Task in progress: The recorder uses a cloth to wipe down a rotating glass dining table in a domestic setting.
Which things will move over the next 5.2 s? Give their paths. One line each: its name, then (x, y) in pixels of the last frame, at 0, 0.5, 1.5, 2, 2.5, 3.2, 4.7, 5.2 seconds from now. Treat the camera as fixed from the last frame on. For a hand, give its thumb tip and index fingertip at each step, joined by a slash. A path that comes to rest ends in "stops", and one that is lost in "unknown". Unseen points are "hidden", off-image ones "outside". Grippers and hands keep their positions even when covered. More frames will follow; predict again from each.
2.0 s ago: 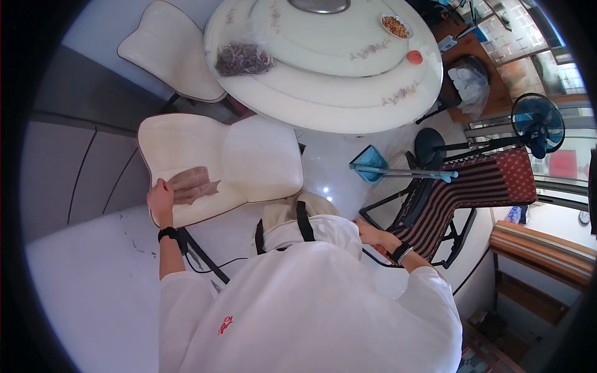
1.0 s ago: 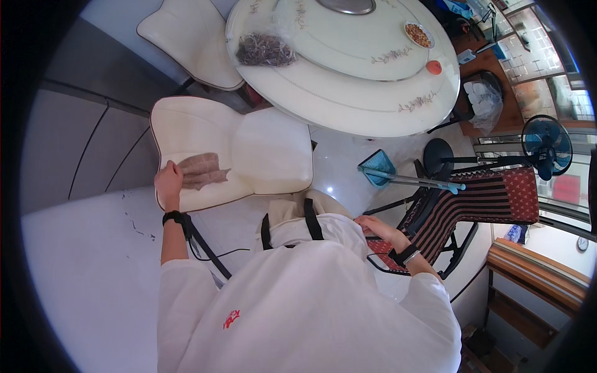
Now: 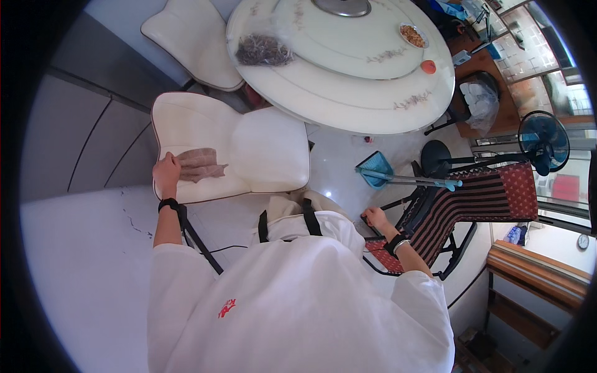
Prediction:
brown cleaning cloth: (199, 164) (200, 163) (297, 218) (314, 220) (341, 205) (374, 187) (370, 142) (371, 117)
left hand: (173, 153)/(170, 157) (174, 150)/(172, 152) (301, 206)/(298, 202) (312, 199)/(319, 187) (318, 204)/(319, 186) (363, 187)/(357, 180) (354, 137)/(358, 126) (357, 129)/(354, 116)
right hand: (366, 209)/(363, 214) (366, 201)/(367, 202) (330, 210)/(331, 187) (326, 217)/(316, 209) (358, 206)/(350, 198) (389, 200)/(385, 193) (380, 140)/(376, 135) (372, 124)/(379, 108)

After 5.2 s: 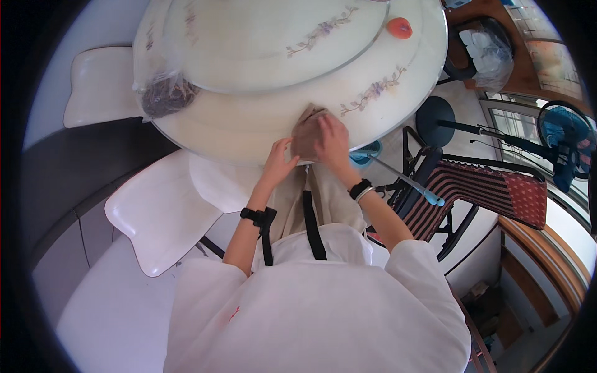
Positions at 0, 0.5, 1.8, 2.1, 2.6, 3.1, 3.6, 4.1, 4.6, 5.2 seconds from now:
brown cleaning cloth: (312, 132) (337, 118) (348, 122) (305, 136) (316, 118) (327, 100) (285, 110) (357, 82) (359, 117) (274, 154)
left hand: (296, 155)/(291, 136) (281, 156)/(280, 145) (284, 152)/(285, 143) (270, 152)/(271, 144) (266, 158)/(267, 150) (263, 162)/(264, 155) (256, 160)/(258, 153) (258, 159)/(261, 154) (283, 170)/(283, 164) (288, 155)/(269, 136)
right hand: (316, 139)/(322, 116) (316, 129)/(329, 102) (331, 130)/(339, 109) (291, 153)/(288, 130) unknown

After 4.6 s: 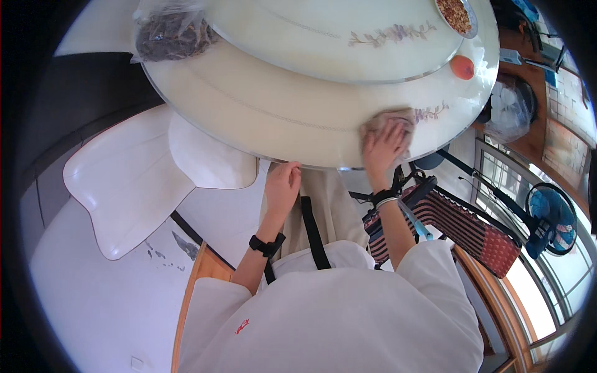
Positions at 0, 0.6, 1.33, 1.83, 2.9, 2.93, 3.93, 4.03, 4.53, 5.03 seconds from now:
brown cleaning cloth: (387, 136) (289, 148) (359, 113) (387, 105) (350, 123) (344, 124) (272, 117) (275, 120) (335, 153) (357, 151)
left hand: (294, 170)/(297, 163) (303, 154)/(290, 126) (385, 126)/(389, 98) (414, 115)/(418, 90) (371, 135)/(374, 105) (366, 136)/(369, 105) (290, 112)/(272, 89) (296, 116)/(278, 93) (351, 161)/(345, 136) (375, 160)/(378, 139)

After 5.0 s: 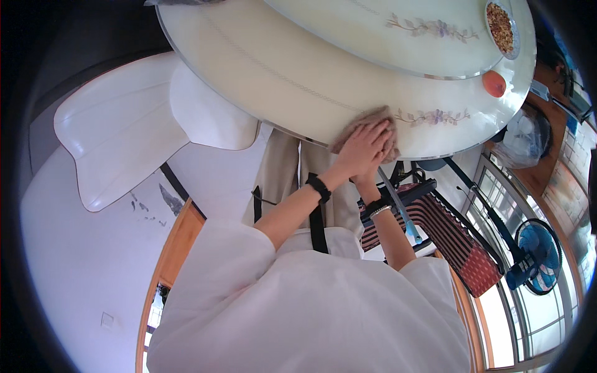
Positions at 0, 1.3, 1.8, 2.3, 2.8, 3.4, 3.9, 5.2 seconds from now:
brown cleaning cloth: (367, 136) (370, 121) (360, 121) (358, 123) (357, 122) (359, 121) (355, 119) (373, 128)
left hand: (383, 150)/(391, 129) (293, 128)/(298, 138) stops

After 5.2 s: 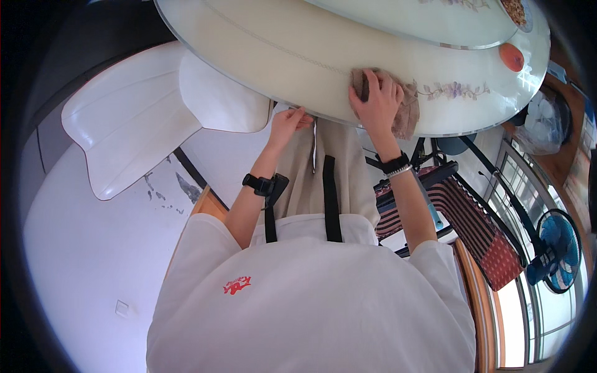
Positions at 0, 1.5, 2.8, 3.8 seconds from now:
brown cleaning cloth: (385, 101) (384, 113) (366, 110) (379, 98)
left hand: (302, 104)/(308, 114) (306, 107)/(312, 115) (331, 123)/(340, 129) (410, 101)/(409, 75)
right hand: (355, 86)/(366, 73) (348, 119)/(344, 112) (324, 95)/(328, 93) (421, 95)/(414, 80)

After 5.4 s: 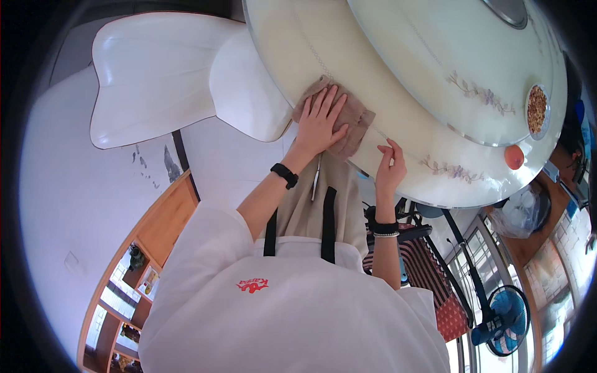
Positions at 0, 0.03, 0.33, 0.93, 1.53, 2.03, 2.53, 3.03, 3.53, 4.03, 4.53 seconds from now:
brown cleaning cloth: (335, 117) (333, 116) (314, 91) (317, 101) (320, 111) (304, 79) (283, 39) (276, 14) (270, 9) (308, 81) (339, 125)
left hand: (346, 122)/(343, 91) (346, 122)/(342, 91) (328, 82)/(320, 53) unknown
right hand: (390, 146)/(389, 137) (390, 146)/(389, 137) (400, 143)/(399, 135) (403, 143)/(402, 134) (373, 132)/(372, 124) (371, 126)/(372, 122) (370, 126)/(374, 125) (371, 129)/(376, 128) (371, 127)/(375, 127) stops

